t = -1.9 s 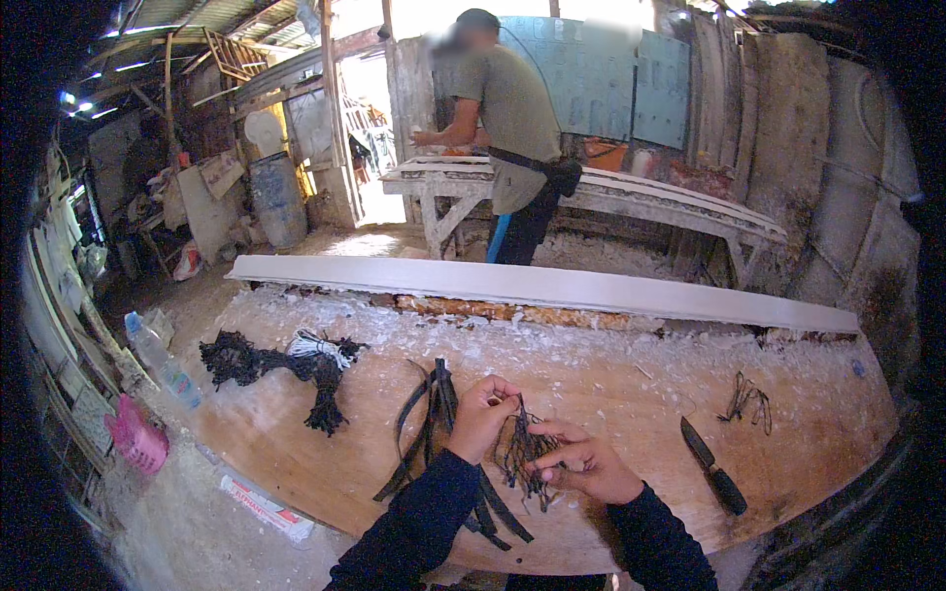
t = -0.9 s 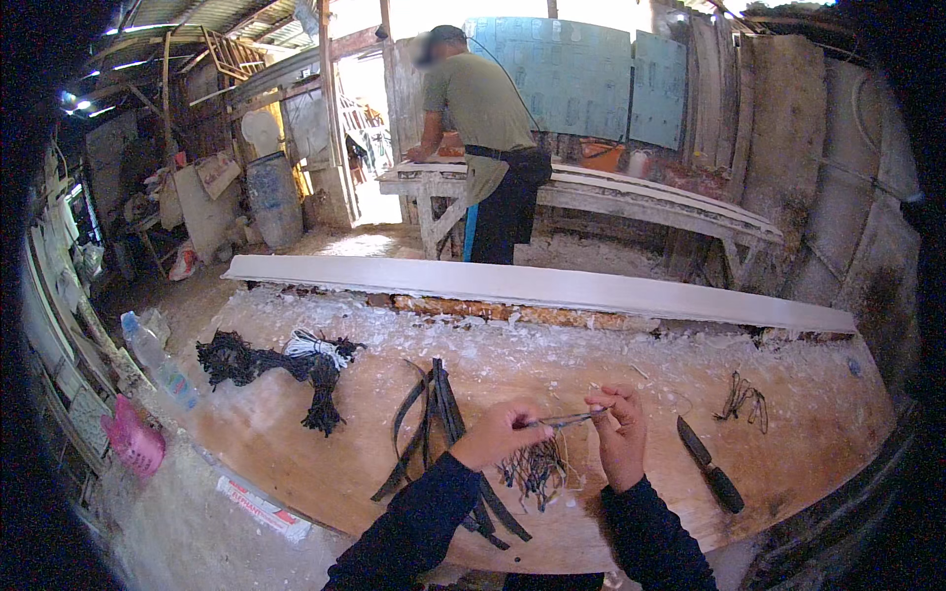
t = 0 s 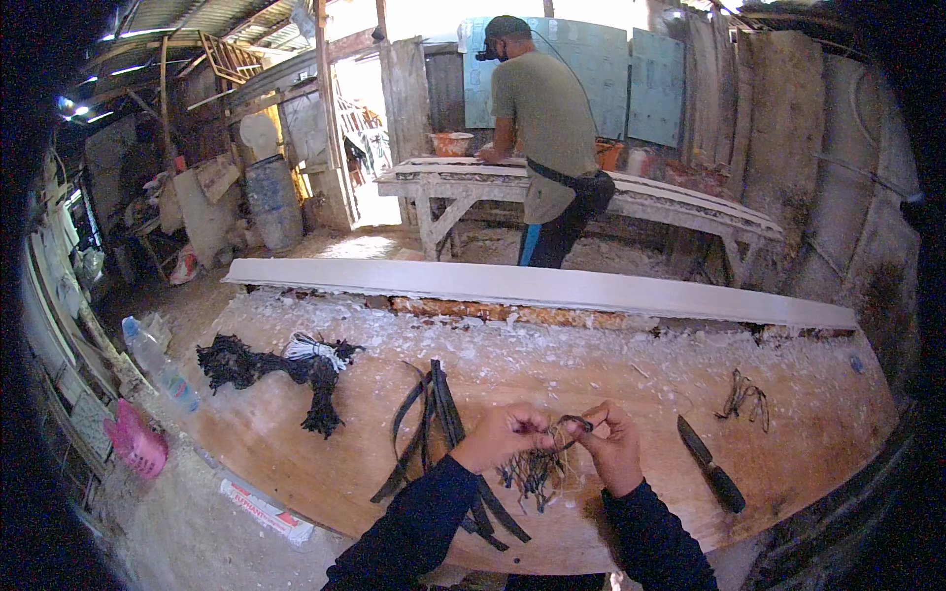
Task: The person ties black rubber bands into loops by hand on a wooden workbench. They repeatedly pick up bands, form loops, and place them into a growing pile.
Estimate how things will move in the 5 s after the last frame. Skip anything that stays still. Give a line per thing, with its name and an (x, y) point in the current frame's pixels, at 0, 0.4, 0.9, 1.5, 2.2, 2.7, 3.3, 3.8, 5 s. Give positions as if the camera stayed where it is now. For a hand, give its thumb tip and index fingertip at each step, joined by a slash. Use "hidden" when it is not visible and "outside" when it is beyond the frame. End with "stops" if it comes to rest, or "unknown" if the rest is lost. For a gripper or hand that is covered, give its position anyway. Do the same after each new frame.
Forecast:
thin black rubber band loop: (569, 423) (566, 421) (522, 426) (594, 444) (527, 427) (580, 439) (532, 419) (536, 435) (520, 424)
left hand: (552, 443)/(546, 438) (551, 436)/(533, 437) (518, 403)/(515, 398) (584, 487)/(570, 482) (521, 405)/(520, 404) (568, 468)/(562, 462) (520, 398)/(508, 398) (533, 414)/(530, 410) (521, 398)/(510, 402)
right hand: (570, 431)/(586, 432) (592, 411)/(594, 406) (540, 473)/(533, 463) (596, 411)/(605, 413) (530, 480)/(525, 460) (589, 421)/(600, 420) (548, 452)/(548, 443) (542, 468)/(545, 459) (531, 472)/(524, 457)

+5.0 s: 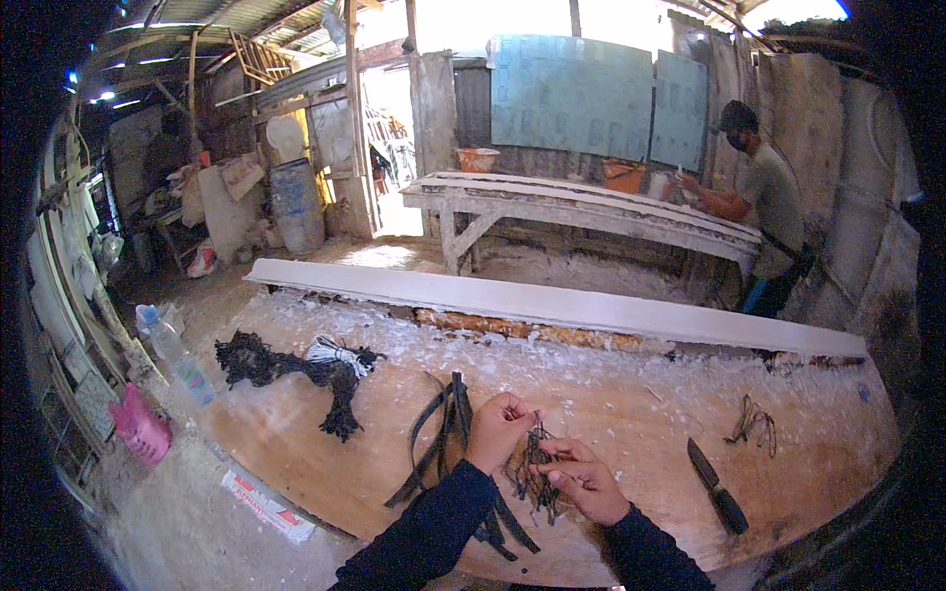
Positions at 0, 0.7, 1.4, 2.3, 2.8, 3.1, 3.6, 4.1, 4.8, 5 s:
thin black rubber band loop: (537, 439) (585, 444) (554, 428) (590, 451) (592, 436) (547, 436) (546, 442) (580, 431) (601, 449) (583, 429)
left hand: (539, 414)/(528, 417) (574, 459)/(568, 455) (535, 413)/(528, 412) (578, 473)/(573, 471) (583, 459)/(573, 460) (537, 413)/(530, 409) (545, 421)/(538, 416) (564, 436)/(563, 432) (592, 486)/(588, 478) (562, 433)/(561, 427)
right hand: (545, 485)/(539, 471) (595, 436)/(604, 439) (574, 457)/(577, 449) (604, 430)/(614, 439) (608, 427)/(612, 427) (562, 467)/(559, 462) (543, 492)/(541, 483) (585, 449)/(599, 451) (608, 426)/(609, 428) (606, 430)/(612, 427)

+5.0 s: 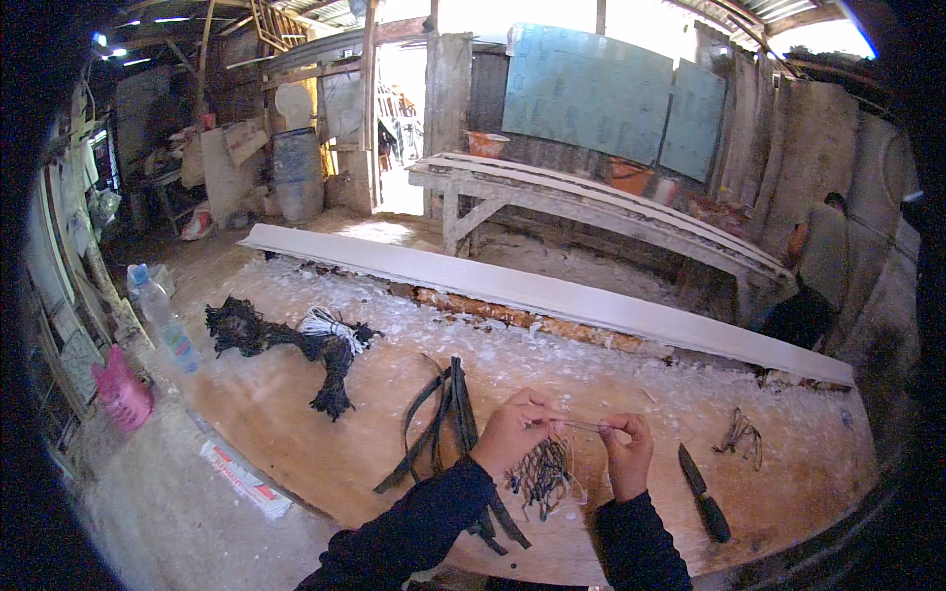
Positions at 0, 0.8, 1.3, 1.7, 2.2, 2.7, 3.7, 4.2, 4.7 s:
thin black rubber band loop: (581, 426) (580, 433) (594, 447) (546, 420) (537, 430) (560, 424) (551, 429) hidden hidden
wide black rubber strip: hidden hidden hidden hidden hidden (465, 436) (486, 429) (551, 454) (555, 449)
left hand: (560, 428)/(559, 422) (553, 443)/(552, 438) (591, 477)/(588, 483) (528, 393)/(535, 399) (525, 393)/(529, 403) (456, 398)/(440, 401) (483, 395)/(477, 400) (551, 428)/(545, 432) (552, 425)/(550, 427)
right hand: (603, 428)/(609, 426) (603, 424)/(601, 431) (611, 418)/(602, 431) (566, 446)/(571, 456) (549, 463)/(558, 467) (571, 444)/(578, 452) (559, 452)/(566, 452) (548, 465)/(558, 447) (563, 458)/(569, 440)

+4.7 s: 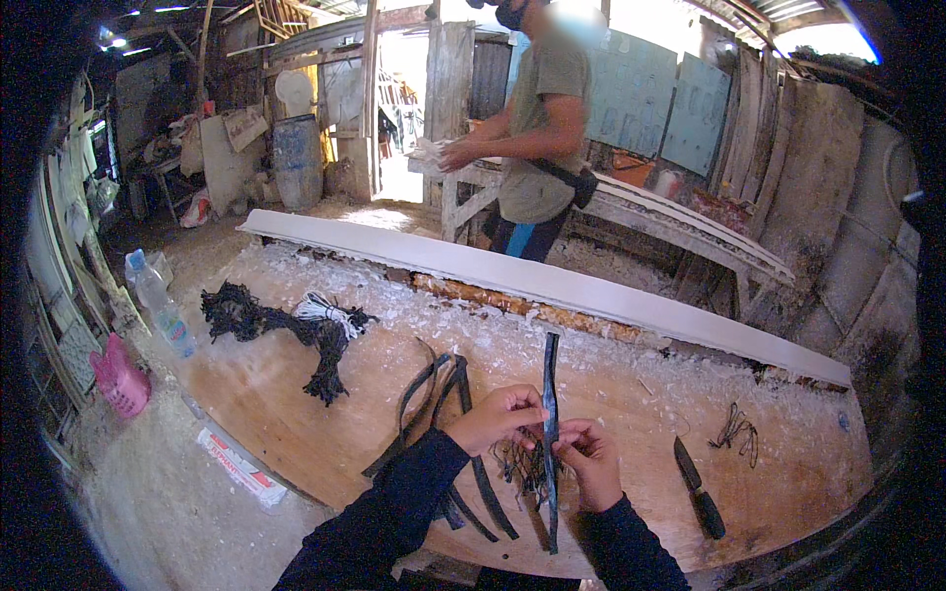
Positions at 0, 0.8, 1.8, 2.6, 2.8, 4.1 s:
wide black rubber strip: (550, 439) (559, 434) (558, 432) (539, 455) (549, 454) (552, 426)
left hand: (547, 413)/(545, 416) (557, 429)/(560, 431) (551, 414)/(553, 416) (529, 392)/(532, 397) (545, 404)/(540, 408) (551, 409)/(547, 415)
right hand: (558, 448)/(564, 429) (570, 437)/(579, 423) (574, 432)/(587, 422) (552, 464)/(551, 442) (556, 443)/(560, 434) (551, 449)/(558, 442)

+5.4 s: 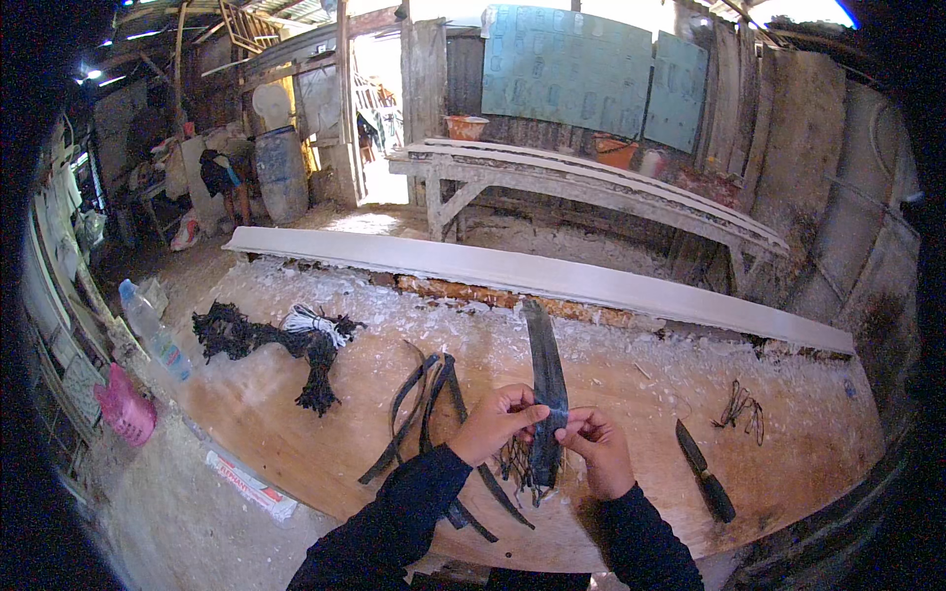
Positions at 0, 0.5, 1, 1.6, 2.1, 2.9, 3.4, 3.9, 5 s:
wide black rubber strip: (550, 406) (556, 403) (560, 407) (559, 407) (543, 421) (555, 412) (565, 417) (564, 419) (490, 402)
left hand: (547, 411)/(536, 418) (547, 427)/(553, 411) (552, 425)/(555, 411) (556, 439)/(538, 440) (542, 400)/(543, 404) (554, 430)/(555, 425) (554, 436)/(551, 432) (555, 437)/(560, 431) (466, 362)/(475, 360)
right hand: (559, 437)/(566, 422) (567, 429)/(575, 416) (572, 426)/(580, 412) (568, 429)/(578, 412) (548, 456)/(557, 430) (568, 427)/(567, 428) (563, 440)/(571, 440) stops

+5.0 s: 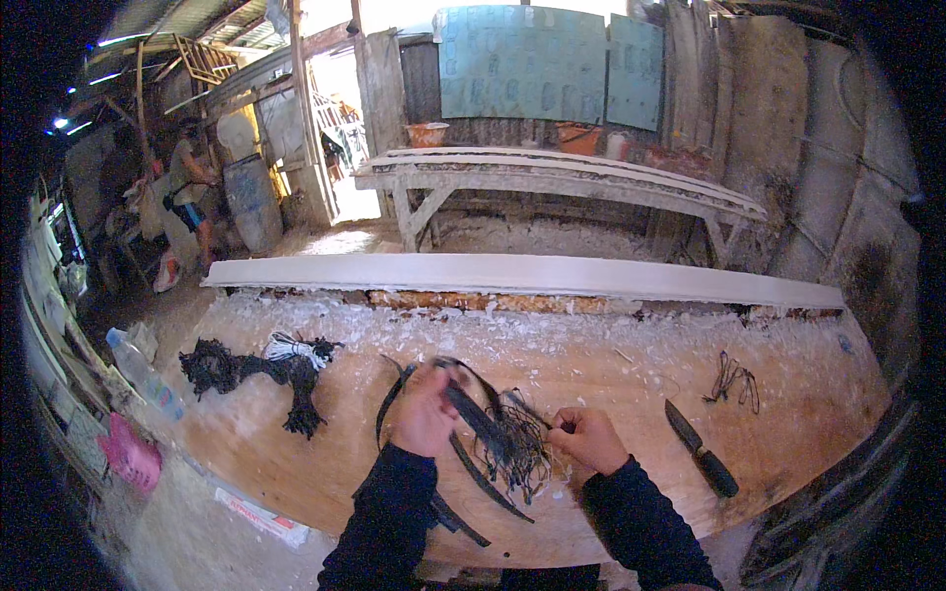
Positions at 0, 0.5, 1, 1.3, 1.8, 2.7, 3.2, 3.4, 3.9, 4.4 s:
wide black rubber strip: (466, 406) (383, 374) (538, 417) (535, 413) (538, 413) (537, 418) (452, 399) (368, 367) (483, 392) (539, 416)
narrow black rubber strip: (532, 414) (565, 441) (577, 458) stops
narrow black rubber strip: hidden hidden hidden hidden hidden hidden (522, 405) (568, 411) (562, 440) (562, 440)
left hand: (436, 370)/(446, 366) (368, 350)/(377, 346) (542, 428)/(543, 411) (539, 430)/(540, 419) (537, 427)/(534, 429) (539, 429)/(544, 426) (418, 366)/(429, 358) (348, 350)/(357, 347) (474, 385)/(477, 379) (532, 427)/(534, 421)
right hand: (551, 436)/(557, 439) (568, 437)/(573, 438) (548, 421)/(547, 424) (549, 429)/(548, 431) (549, 428)/(549, 428) (546, 429)/(554, 435) (565, 429)/(570, 430) (571, 428)/(577, 430) (570, 423)/(580, 427) (543, 430)/(547, 434)

